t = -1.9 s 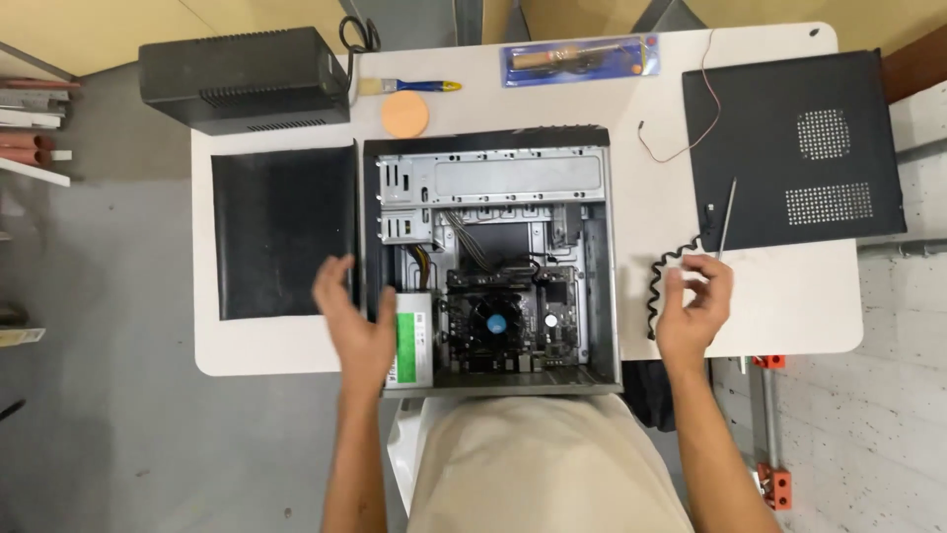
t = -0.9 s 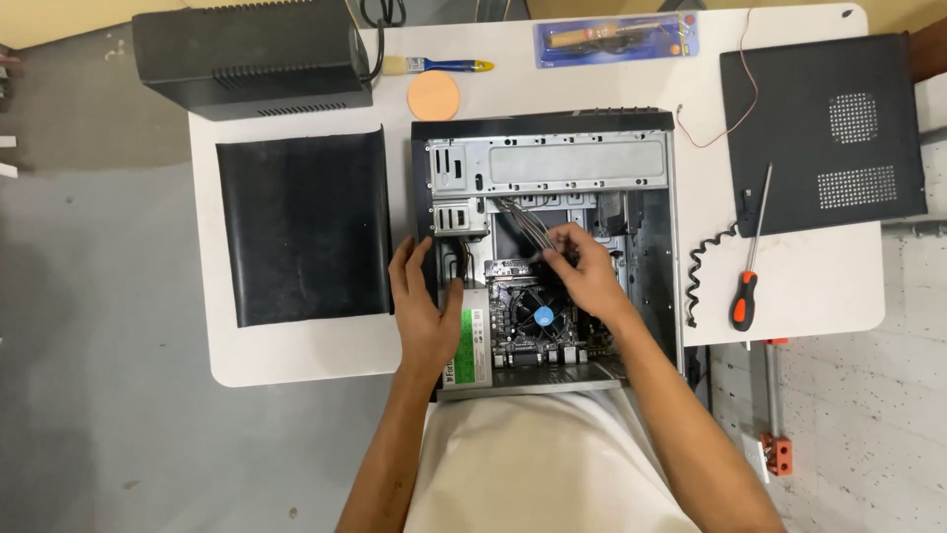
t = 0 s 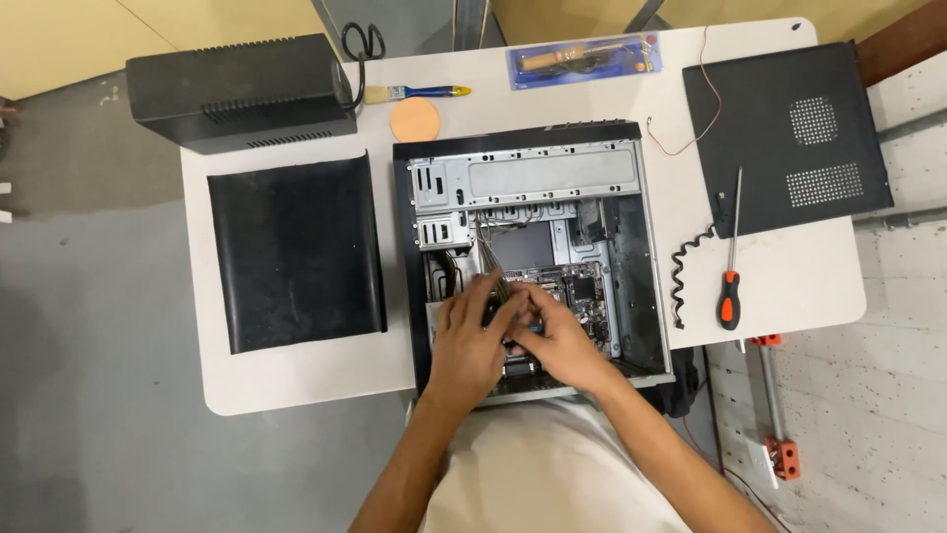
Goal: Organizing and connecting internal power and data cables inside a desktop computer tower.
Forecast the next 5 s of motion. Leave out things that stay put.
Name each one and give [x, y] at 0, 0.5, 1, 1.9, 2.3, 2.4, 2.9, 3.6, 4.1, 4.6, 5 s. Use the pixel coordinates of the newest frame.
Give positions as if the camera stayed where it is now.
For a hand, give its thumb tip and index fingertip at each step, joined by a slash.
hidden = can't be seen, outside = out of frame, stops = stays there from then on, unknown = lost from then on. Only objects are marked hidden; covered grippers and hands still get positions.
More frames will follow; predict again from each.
bundle of multicolored cables with black connectors: [496, 278] [538, 303] [577, 314] [576, 335] [582, 338] [581, 338] [566, 319] [547, 309] [561, 306] [557, 298] [559, 309]
left hand: [495, 328]/[519, 293] [524, 311]/[532, 279] [531, 277]/[536, 265] [541, 297]/[570, 294] [571, 309]/[568, 299] [577, 313]/[572, 299] [603, 343]/[567, 282] [583, 335]/[567, 299] [588, 320]/[580, 299] [514, 282]/[582, 276] [540, 297]/[583, 285]
right hand: [514, 327]/[512, 290] [550, 335]/[544, 303] [616, 356]/[603, 331] [594, 387]/[595, 340] [596, 388]/[596, 347] [604, 366]/[605, 345] [568, 310]/[566, 304] [579, 283]/[572, 278] [599, 328]/[591, 338] [600, 371]/[577, 321] [597, 353]/[606, 304]

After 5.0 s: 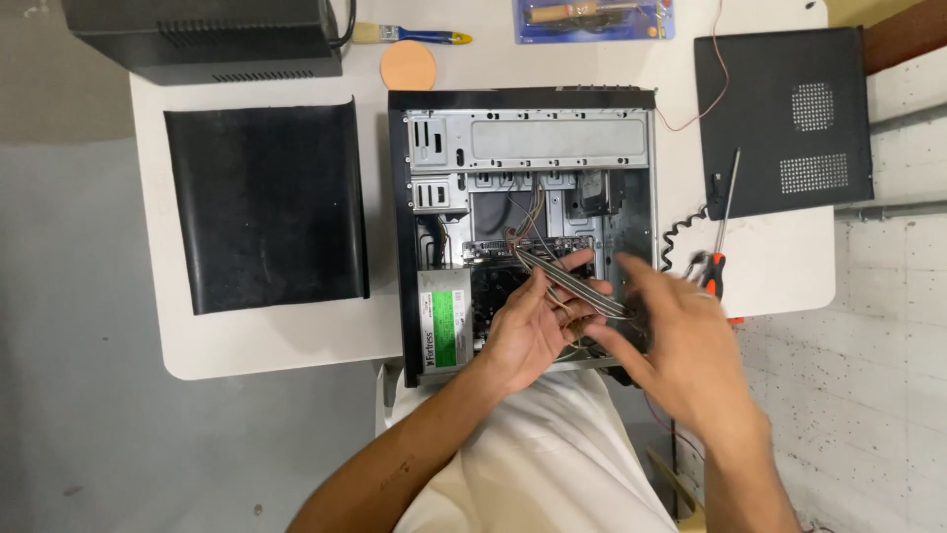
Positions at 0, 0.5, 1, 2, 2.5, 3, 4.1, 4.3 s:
bundle of multicolored cables with black connectors: [570, 284] [579, 276] [538, 309] [538, 309] [538, 304] [546, 304] [556, 288] [569, 268]
left hand: [543, 270]/[587, 258] [536, 284]/[551, 282] [511, 293]/[518, 284] [553, 314]/[544, 304] [557, 314]/[546, 299] [534, 290]/[549, 288] [552, 289]/[554, 269] [560, 264]/[560, 249]
right hand: [603, 331]/[615, 281] [634, 309]/[635, 302] [576, 357]/[575, 345] [575, 306]/[570, 315] [591, 294]/[582, 302] [571, 341]/[554, 341] [586, 326]/[592, 291] [587, 319]/[591, 302]

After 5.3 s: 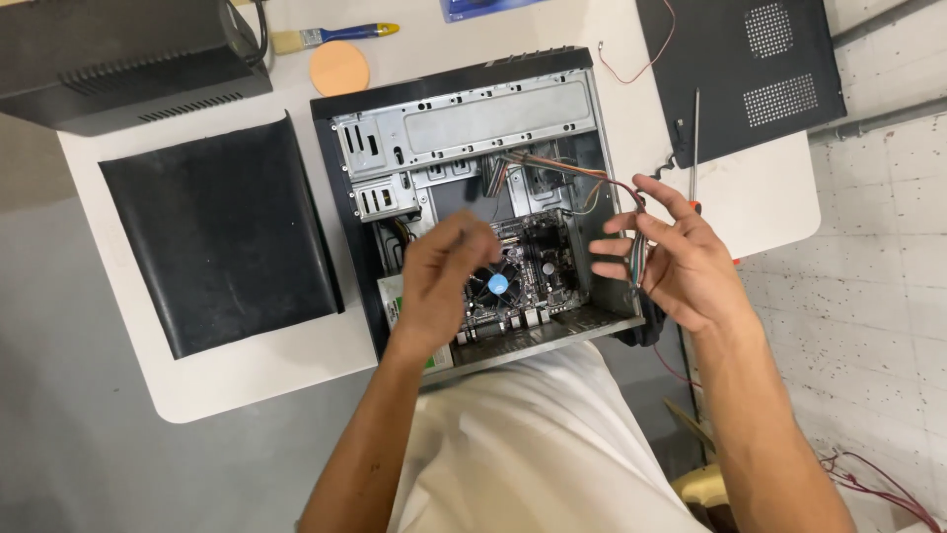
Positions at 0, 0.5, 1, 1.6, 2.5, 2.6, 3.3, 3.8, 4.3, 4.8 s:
bundle of multicolored cables with black connectors: [592, 175] [588, 150] [527, 178] [591, 112] outside outside [656, 57] [661, 38] [673, 135] [784, 130]
left hand: [481, 233]/[502, 255] [373, 76]/[397, 99] [435, 49]/[435, 31] [649, 41]/[669, 58] unknown
right hand: [643, 219]/[634, 185] [659, 222]/[646, 157] [627, 162]/[547, 159] [531, 192]/[521, 204] outside outside outside outside [852, 94]/[898, 35] [819, 184]/[878, 130]

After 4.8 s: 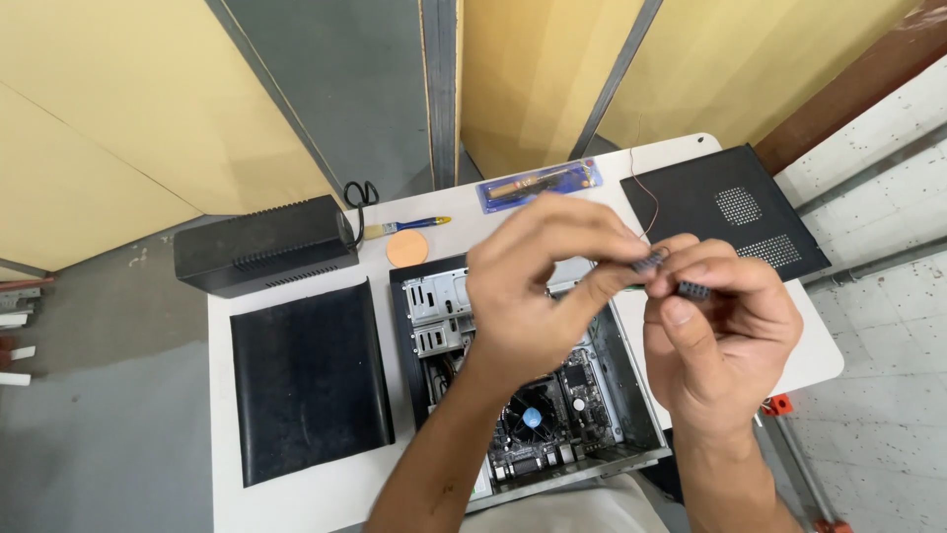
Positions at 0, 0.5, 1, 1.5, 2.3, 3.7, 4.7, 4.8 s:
bundle of multicolored cables with black connectors: [629, 286] [636, 301] [612, 321] [616, 329] [606, 307] [590, 368] stops
left hand: [642, 272]/[630, 253] [612, 299]/[629, 297] [616, 273]/[610, 267] [613, 290]/[601, 256] [597, 282]/[597, 267] [648, 366]/[645, 343] [586, 291]/[605, 333] [601, 325]/[604, 333]
right hand: [666, 309]/[689, 284] [652, 317]/[684, 296] [657, 312]/[699, 292] [668, 312]/[678, 289] [641, 308]/[668, 298] [647, 369]/[641, 357] [679, 405]/[668, 397] [672, 405]/[662, 399]

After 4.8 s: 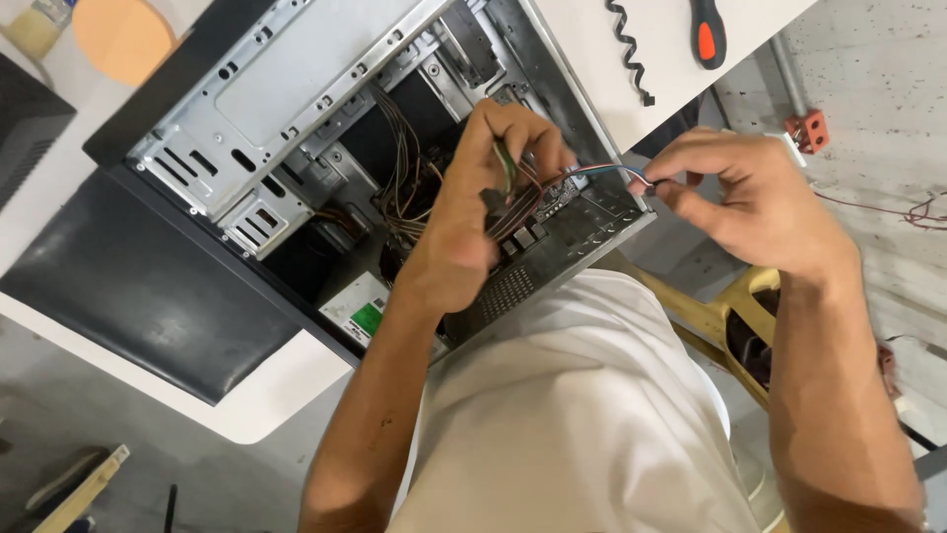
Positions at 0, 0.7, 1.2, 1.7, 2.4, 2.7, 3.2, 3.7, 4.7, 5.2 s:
bundle of multicolored cables with black connectors: [515, 210] [537, 189] [526, 204] [476, 227] [444, 263] [456, 261] [484, 264] [488, 257] [424, 230] [408, 222]
left hand: [492, 221]/[514, 175] [555, 152]/[565, 110] [552, 137]/[561, 110] [527, 205]/[506, 220] [544, 254]/[545, 237] [519, 230]/[524, 222] [513, 226]/[518, 224] [513, 232]/[516, 229] [577, 170]/[582, 171] [560, 167]/[585, 161]
right hand: [655, 189]/[638, 184] [640, 236]/[624, 223] [611, 240]/[605, 222] [580, 208]/[571, 190] [570, 197]/[568, 184] [573, 195]/[568, 186] [584, 185]/[577, 176] [579, 173]/[575, 176] [688, 225]/[701, 221] [650, 304]/[646, 304]

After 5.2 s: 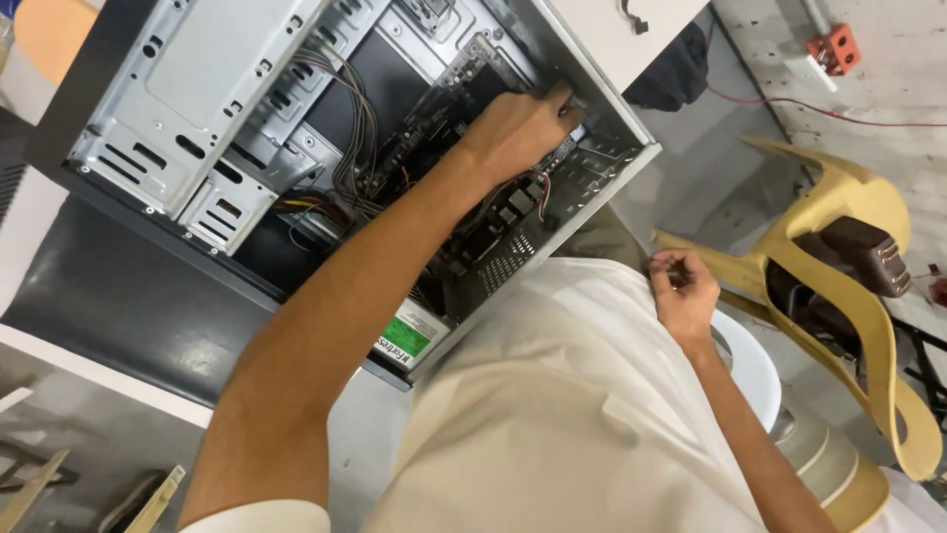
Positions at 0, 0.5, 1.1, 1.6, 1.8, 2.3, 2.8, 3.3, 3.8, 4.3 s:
left hand: [541, 126]/[567, 115] [555, 124]/[562, 137] [560, 135]/[570, 142] [561, 149]/[564, 167] [555, 155]/[562, 155] [555, 132]/[579, 131] [568, 143]/[563, 149] [562, 142]/[562, 144] [568, 151]/[567, 162] [564, 137]/[564, 139]
right hand: [661, 263]/[657, 264] [654, 267]/[649, 266] [650, 266]/[646, 266] [651, 264]/[647, 266] [652, 263]/[647, 265] [649, 261]/[643, 263] [647, 259]/[648, 255] [644, 256]/[644, 252] stops

